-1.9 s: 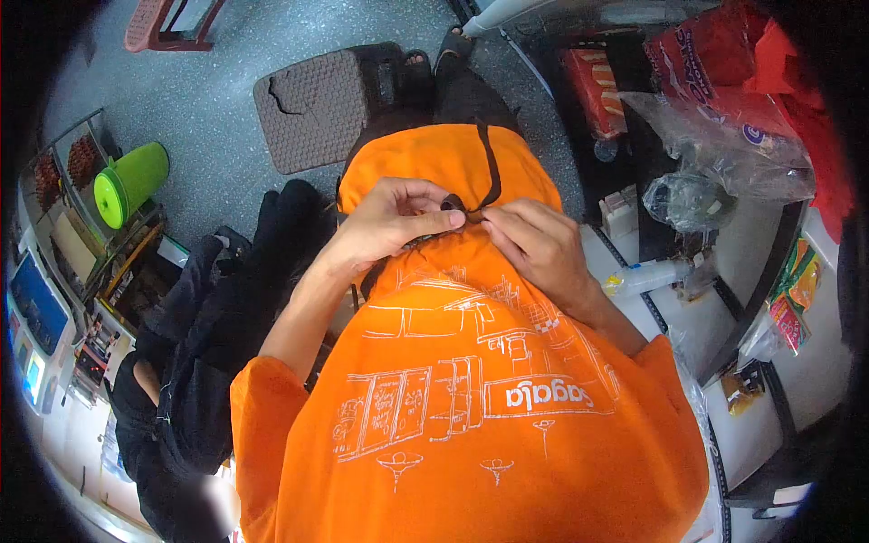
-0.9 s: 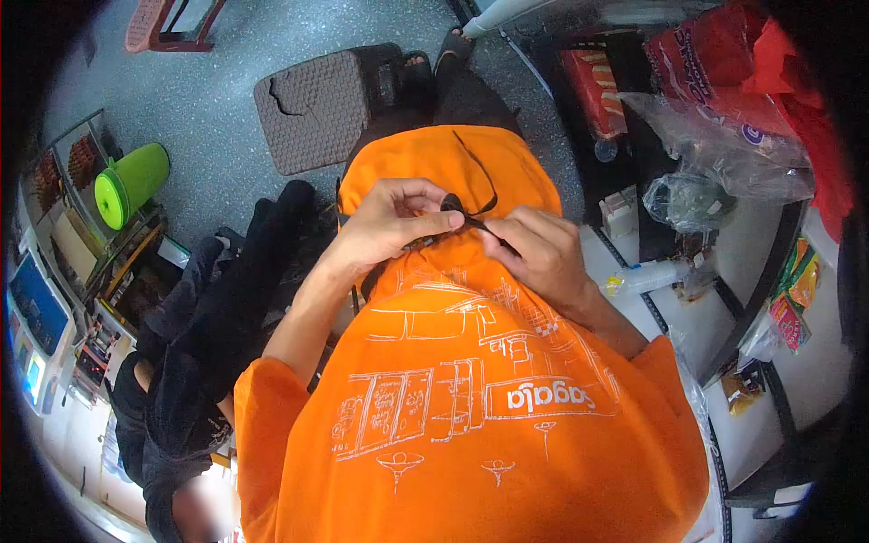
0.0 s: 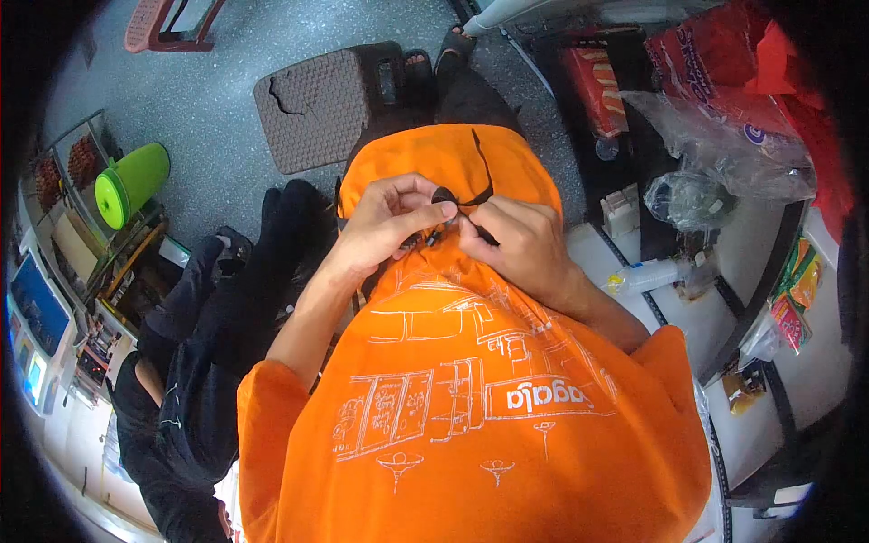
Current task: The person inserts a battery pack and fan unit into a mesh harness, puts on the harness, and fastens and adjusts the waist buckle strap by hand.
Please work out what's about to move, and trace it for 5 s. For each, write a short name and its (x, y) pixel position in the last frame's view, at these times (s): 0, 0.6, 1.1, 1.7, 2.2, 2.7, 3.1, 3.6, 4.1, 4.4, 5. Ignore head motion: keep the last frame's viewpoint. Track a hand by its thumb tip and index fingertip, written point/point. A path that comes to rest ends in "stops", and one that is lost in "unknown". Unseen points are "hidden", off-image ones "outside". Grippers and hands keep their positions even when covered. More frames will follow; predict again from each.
black strap with plastic buckle: (454, 205) (454, 207) (459, 211) (465, 212) (462, 218) (459, 222) (453, 223) (452, 225) (439, 219) (431, 215) (443, 238)
left hand: (449, 211)/(446, 203) (452, 213)/(450, 206) (458, 222)/(455, 209) (462, 219)/(454, 210) (460, 228)/(469, 213) (452, 227)/(458, 219) (436, 222)/(441, 218) (455, 236)/(444, 220) (438, 240)/(430, 217) (436, 265)/(423, 236) (438, 260)/(431, 240)
right hand: (468, 226)/(486, 231) (483, 231)/(497, 229) (474, 232)/(486, 227) (482, 230)/(496, 230) (488, 232)/(491, 224) (484, 230)/(496, 227) (494, 222)/(510, 223) (468, 217)/(468, 205) (439, 220)/(420, 214) (457, 206)/(440, 201) (454, 238)/(443, 228)

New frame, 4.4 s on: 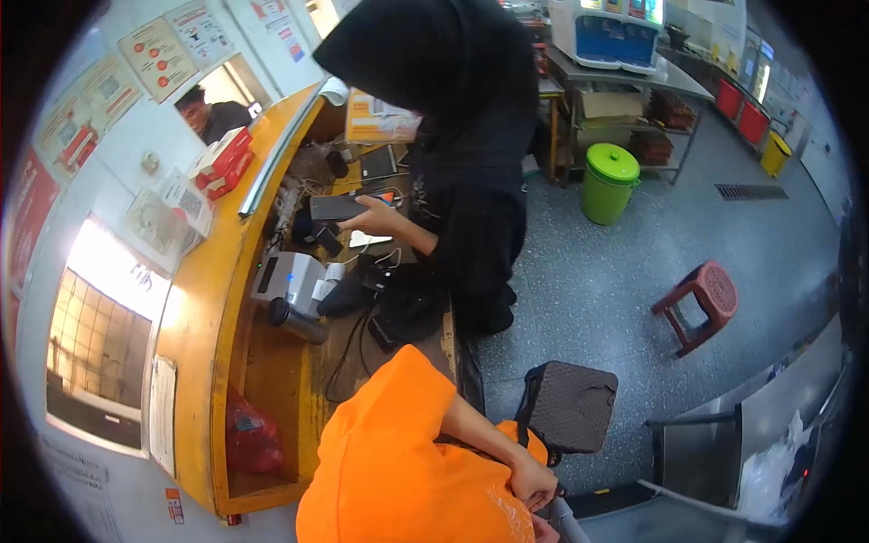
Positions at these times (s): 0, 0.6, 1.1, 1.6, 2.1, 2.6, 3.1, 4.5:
left hand: (517, 517)/(528, 510) (518, 518)/(524, 513) (509, 510)/(514, 511) (523, 516)/(525, 513) (536, 510)/(530, 508) (532, 519)/(532, 515) stops
right hand: (524, 521)/(527, 512) (517, 522)/(522, 516) (514, 513)/(521, 511) (513, 535)/(518, 534) (529, 531)/(527, 537) (522, 529)/(527, 529) (525, 528)/(530, 531) (526, 530)/(536, 530)

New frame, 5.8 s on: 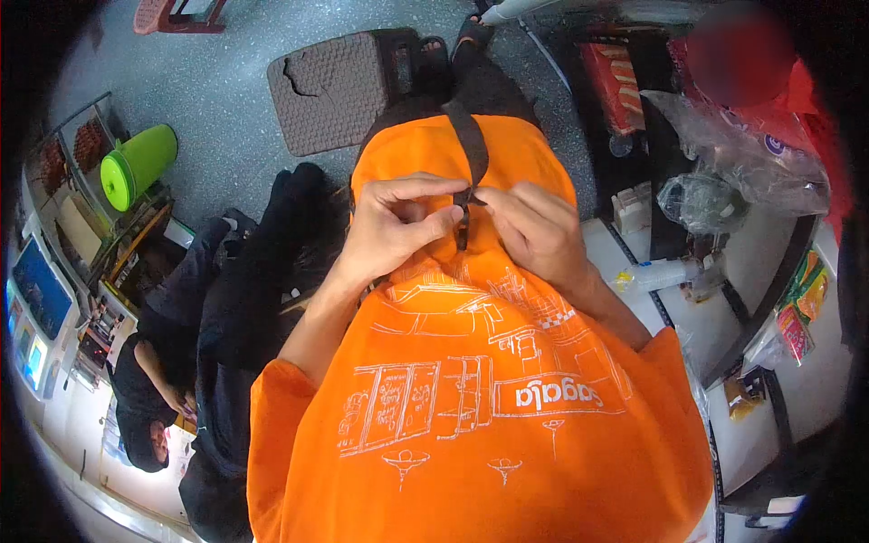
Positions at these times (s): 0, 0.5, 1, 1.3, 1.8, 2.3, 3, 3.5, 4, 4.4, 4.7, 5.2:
black strap with plastic buckle: (466, 198) (474, 206) (465, 225) (468, 232) (467, 246) (469, 252) (479, 238) (479, 243) (495, 230) (503, 223) (514, 219) (517, 230)
left hand: (457, 210)/(462, 187) (464, 216)/(469, 197) (449, 227)/(457, 215) (455, 232)/(453, 225) (450, 230)/(451, 228) (461, 239)/(452, 231) (457, 239)/(460, 227) (461, 239)/(461, 228) (475, 233)/(474, 217) (492, 248)/(503, 216) (505, 237)/(517, 210) (498, 226)/(505, 222)
right hand: (495, 216)/(485, 196) (487, 210)/(490, 198) (485, 230)/(473, 211) (474, 237)/(471, 217) (466, 232)/(479, 223) (469, 234)/(475, 225) (489, 238)/(482, 226) (495, 243)/(483, 232) (520, 245)/(524, 225) (518, 239)/(523, 229) (526, 225)/(532, 215) (529, 241)/(537, 233)

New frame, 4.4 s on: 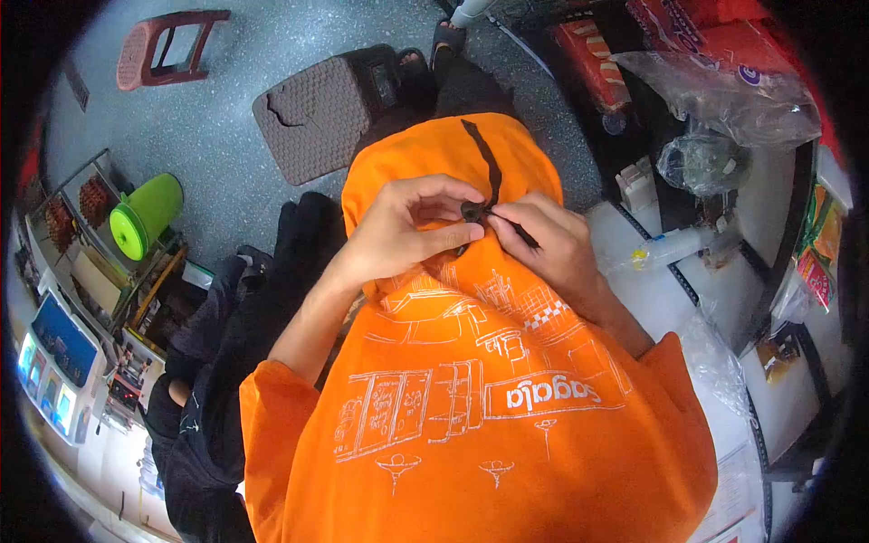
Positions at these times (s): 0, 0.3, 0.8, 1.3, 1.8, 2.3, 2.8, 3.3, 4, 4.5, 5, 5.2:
black strap with plastic buckle: (479, 212) (489, 205) (496, 216) (489, 202) (484, 204) (498, 206) (505, 238) (517, 218) (524, 212) (530, 219) (540, 232) (536, 223)
left hand: (472, 238)/(479, 205) (483, 225)/(491, 196) (475, 215)/(483, 210) (473, 206)/(490, 186) (472, 203)/(472, 192) (482, 201)/(480, 192) (481, 226)/(494, 222) (498, 215)/(505, 205) (503, 207)/(518, 197) (506, 209)/(530, 202) (516, 227)/(531, 216) (524, 223)/(541, 210)
right hand: (498, 225)/(500, 214) (503, 209)/(506, 198) (511, 226)/(518, 216) (503, 216)/(508, 207) (503, 217)/(507, 206) (507, 221)/(516, 214) (519, 243)/(533, 241) (529, 234)/(536, 230) (533, 225)/(535, 218) (537, 232)/(546, 228) (563, 217)/(571, 214) (549, 217)/(539, 214)

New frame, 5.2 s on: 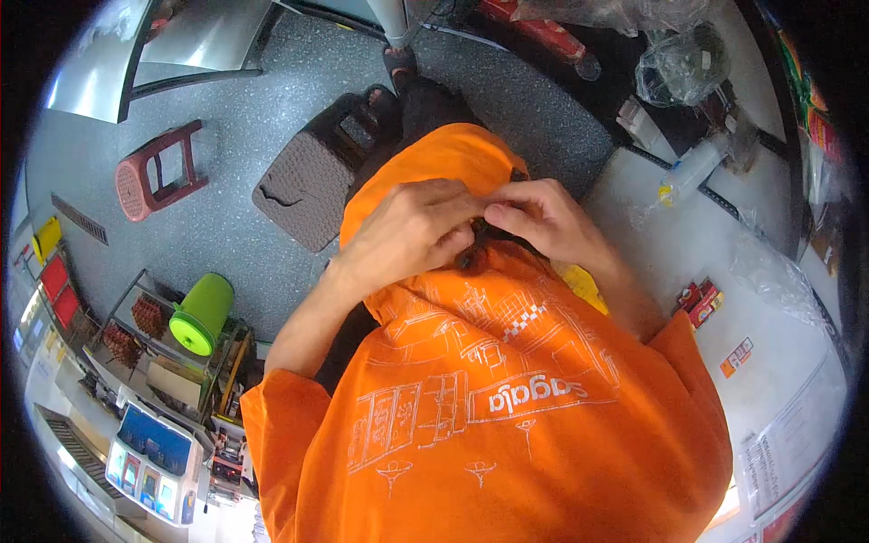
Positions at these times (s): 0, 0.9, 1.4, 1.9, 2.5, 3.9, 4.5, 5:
black strap with plastic buckle: (479, 228) (478, 242) (487, 231) (498, 228) (499, 227) (497, 245) (521, 253) (490, 219)
left hand: (465, 234)/(474, 215) (457, 235)/(458, 219) (474, 226)/(457, 214) (503, 262)/(490, 240) (498, 257)/(498, 236) (492, 264)/(494, 244) (521, 268)/(520, 248) (482, 235)/(489, 209)
right hand: (489, 218)/(488, 214) (476, 227)/(478, 224) (496, 238)/(501, 231) (510, 236)/(502, 215) (512, 235)/(505, 220) (552, 258)/(556, 248) (586, 256)/(589, 253) (546, 229)/(536, 238)

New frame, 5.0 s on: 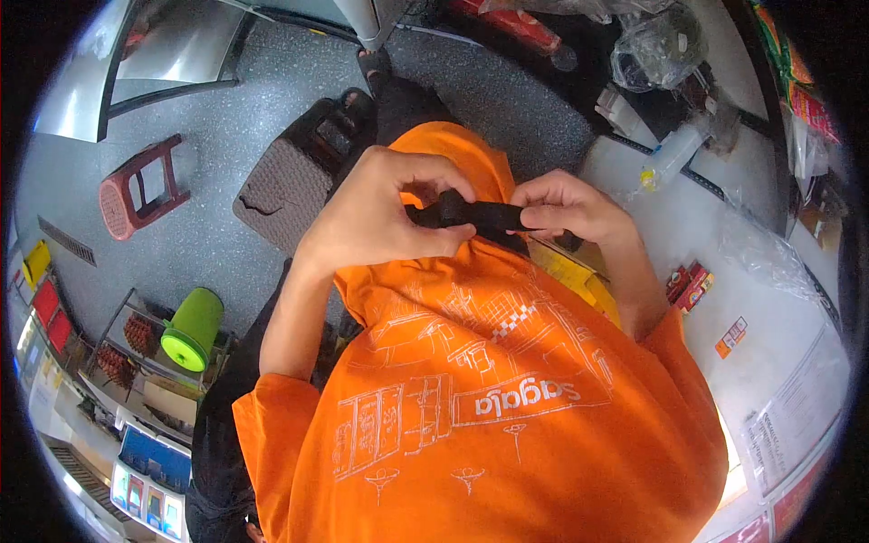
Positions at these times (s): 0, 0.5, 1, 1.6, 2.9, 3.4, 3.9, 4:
black strap with plastic buckle: (464, 213) (491, 242) (452, 189) (424, 180) (441, 162) (482, 153) (424, 163) (417, 163)
left hand: (456, 230)/(462, 202) (487, 259)/(485, 237) (451, 198)/(451, 181) (424, 207)/(425, 176) (456, 176)/(443, 158) (486, 171)/(465, 156) (414, 166)/(406, 152) (404, 170)/(398, 155)
right hand: (523, 219)/(514, 229) (547, 227)/(559, 243) (492, 212)/(500, 194) (495, 224)/(492, 201) (487, 149)/(470, 126) (515, 138)/(504, 119) (448, 158)/(448, 148) (441, 159)/(437, 147)

